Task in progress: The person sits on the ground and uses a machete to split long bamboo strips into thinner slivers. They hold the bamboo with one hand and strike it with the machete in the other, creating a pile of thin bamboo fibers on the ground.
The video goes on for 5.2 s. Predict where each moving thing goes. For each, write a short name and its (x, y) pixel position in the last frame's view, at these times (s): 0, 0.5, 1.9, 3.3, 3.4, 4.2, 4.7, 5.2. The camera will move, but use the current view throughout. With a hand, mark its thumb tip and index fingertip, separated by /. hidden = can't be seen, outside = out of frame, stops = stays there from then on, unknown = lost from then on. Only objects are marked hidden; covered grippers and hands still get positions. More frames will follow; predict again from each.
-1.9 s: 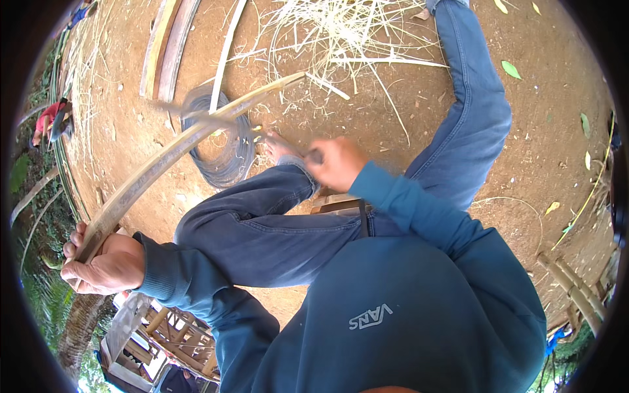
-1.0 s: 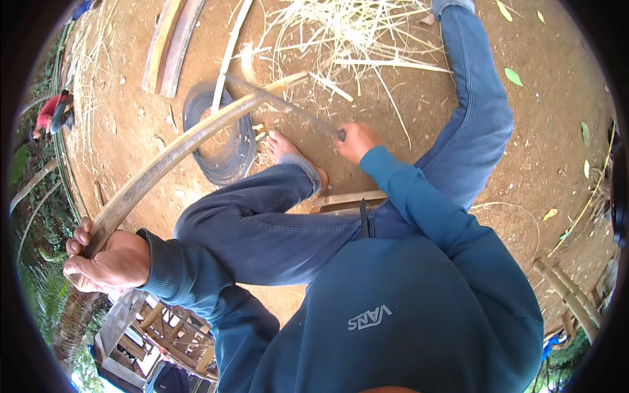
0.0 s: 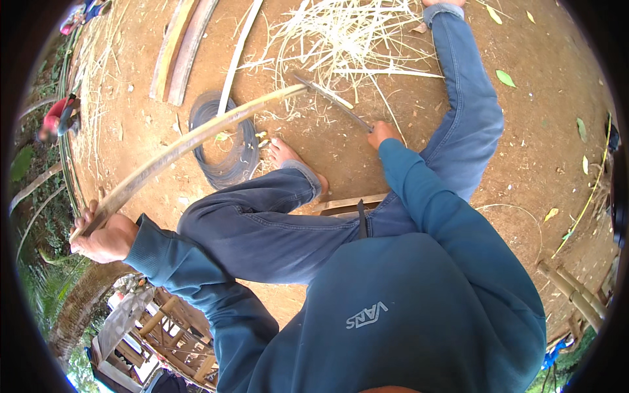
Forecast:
flat bamboo slat with a split end: (189, 140) (167, 101) (144, 53) (165, 142) (168, 143) (171, 141) (177, 148) (183, 145)
machete with a wooden handle: (342, 108) (347, 112) (344, 107) (258, 115) (239, 140) (314, 112) (261, 124) (265, 133)
right hand: (367, 135)/(375, 129) (305, 164)/(308, 146) (371, 130)/(379, 111) (309, 154)/(321, 152) (308, 162)/(319, 159) (347, 140)/(351, 136) (318, 157)/(327, 157) (335, 152)/(340, 152)

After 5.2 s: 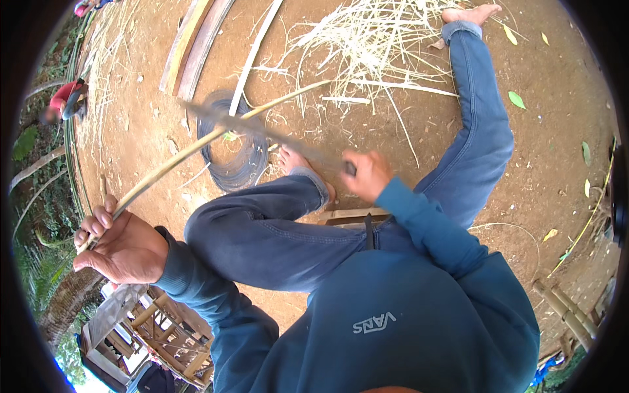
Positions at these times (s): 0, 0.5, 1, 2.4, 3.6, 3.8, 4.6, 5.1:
flat bamboo slat with a split end: (197, 145) (197, 150) (212, 154) (216, 148) (214, 172) (218, 173) (228, 155) (202, 162)
machete with a wooden handle: (278, 138) (314, 122) (275, 138) (355, 109) (264, 147) (260, 162) (322, 117) (361, 106)
left hand: (79, 272)/(86, 240) (80, 273)/(91, 244) (93, 292)/(102, 267) (91, 290)/(99, 262) (105, 316)/(125, 294) (108, 317)/(127, 296) (98, 306)/(118, 287) (86, 281)/(98, 270)
right hand: (348, 164)/(352, 163) (352, 160)/(355, 156) (336, 176)/(344, 172) (379, 143)/(381, 141) (334, 182)/(342, 177) (342, 180)/(348, 179) (366, 146)/(366, 143) (380, 135)/(386, 135)

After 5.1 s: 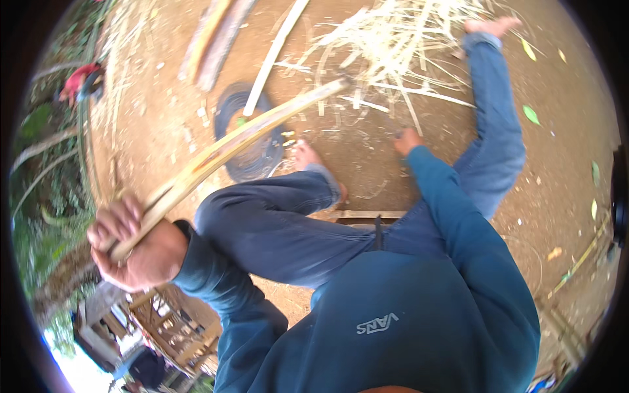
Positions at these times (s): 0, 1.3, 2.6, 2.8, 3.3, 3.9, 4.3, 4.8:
flat bamboo slat with a split end: (220, 151) (213, 222) (257, 236) (261, 231) (264, 224) (270, 221) (267, 224) (279, 228)
machete with a wooden handle: (375, 110) (230, 211) (243, 245) (253, 226) (265, 197) (269, 193) (252, 241) (271, 187)
left hand: (93, 258)/(106, 247) (133, 356)/(132, 326) outside/(191, 370) outside/(192, 368) outside/(191, 368) outside/(208, 373) outside/(204, 373) outside/(225, 377)
right hand: (393, 140)/(398, 141) (330, 216)/(331, 206) (342, 247)/(348, 237) (346, 248)/(351, 237) (350, 232)/(355, 221) (353, 228)/(358, 219) (343, 249)/(347, 235) (350, 228)/(355, 219)

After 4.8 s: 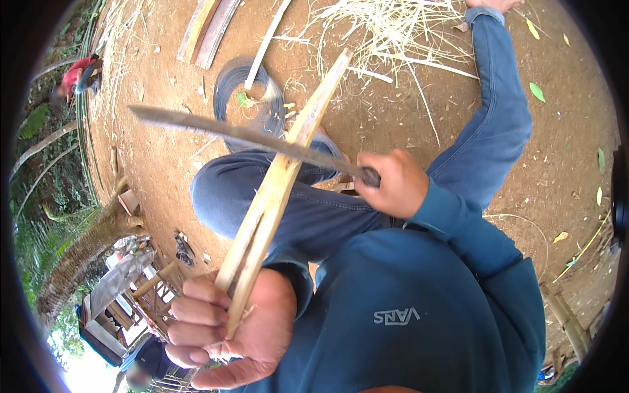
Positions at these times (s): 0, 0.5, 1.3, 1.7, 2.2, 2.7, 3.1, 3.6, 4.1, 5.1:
flat bamboo slat with a split end: (281, 175) (280, 169) (280, 172) (281, 172) (279, 162) (275, 177) (282, 173) (285, 167) (280, 165) (278, 158)
machete with a wooden handle: (273, 144) (256, 201) (258, 204) (275, 170) (322, 101) (247, 213) (269, 174) (269, 194) (295, 138) (273, 160)
left hand: (201, 384)/(212, 354) (190, 381)/(204, 350) (192, 379)/(205, 350) (188, 376)/(204, 351) (188, 373)/(193, 343) (197, 386)/(201, 349) (204, 389)/(209, 352) (209, 389)/(213, 353) (201, 385)/(207, 349) (190, 378)/(203, 343)
right hand: (358, 188)/(364, 178) (357, 204)/(360, 193) (362, 196)/(368, 189) (367, 176)/(373, 170) (381, 147)/(386, 148) (347, 205)/(352, 191) (361, 193)/(365, 182) (367, 194)/(373, 186) (379, 168)/(385, 163) (361, 177)/(366, 171)

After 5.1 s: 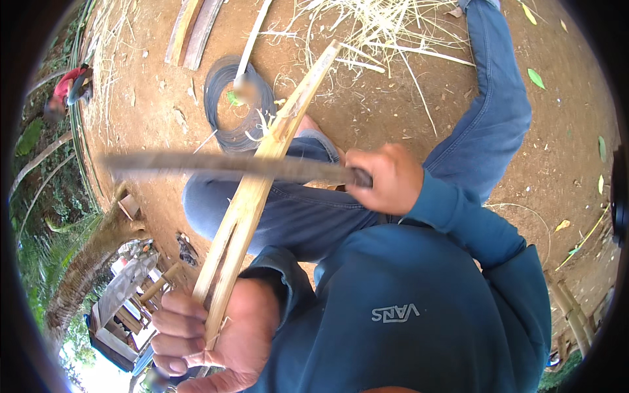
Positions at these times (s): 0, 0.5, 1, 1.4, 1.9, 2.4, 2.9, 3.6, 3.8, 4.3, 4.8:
flat bamboo slat with a split end: (260, 171) (257, 169) (258, 166) (245, 160) (223, 64) (191, 32) (194, 46) (144, 55) (155, 39) (181, 67) (199, 54)
machete with a wooden handle: (260, 166) (281, 121) (268, 161) (289, 109) (291, 64) (280, 50) (251, 67) (297, 59) (343, 56) (318, 57) (341, 55)
left hand: (193, 392)/(201, 361) (183, 391)/(187, 360) (175, 392)/(184, 358) (148, 374)/(158, 350) (28, 254)/(32, 233) unknown
right hand: (353, 179)/(358, 172) (363, 161)/(368, 155) (365, 160)/(372, 157) (365, 135)/(371, 133) (338, 111)/(346, 108) (323, 108)/(335, 101) (324, 107)/(329, 104) (344, 95)/(348, 91) (356, 84)/(362, 82) (360, 92)/(366, 92) (366, 92)/(372, 93)

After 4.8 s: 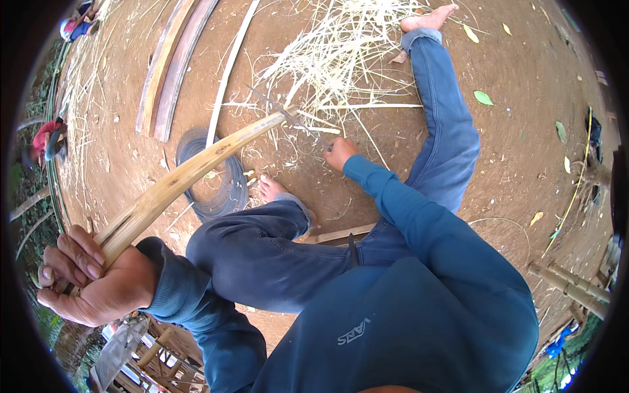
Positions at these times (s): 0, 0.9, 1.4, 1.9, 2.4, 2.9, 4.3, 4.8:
flat bamboo slat with a split end: (183, 177) (167, 190) (186, 230) (202, 218) (208, 217) (207, 217) (198, 191) (160, 157)
machete with a wooden handle: (297, 123) (314, 128) (203, 187) (268, 144) (246, 165) (234, 205) (288, 141) (324, 127)
left hand: (45, 290)/(65, 284) (52, 294)/(60, 269) (108, 356)/(114, 335) (117, 367)/(121, 350) (121, 375)/(126, 356) (120, 373)/(123, 354) (77, 323)/(89, 316) (32, 234)/(47, 232)
right hand: (324, 155)/(330, 154) (326, 161)/(337, 162) (274, 208)/(282, 202) (306, 183)/(310, 180) (303, 199)/(307, 193) (307, 203)/(313, 199) (332, 166)/(335, 164) (343, 158)/(347, 155)

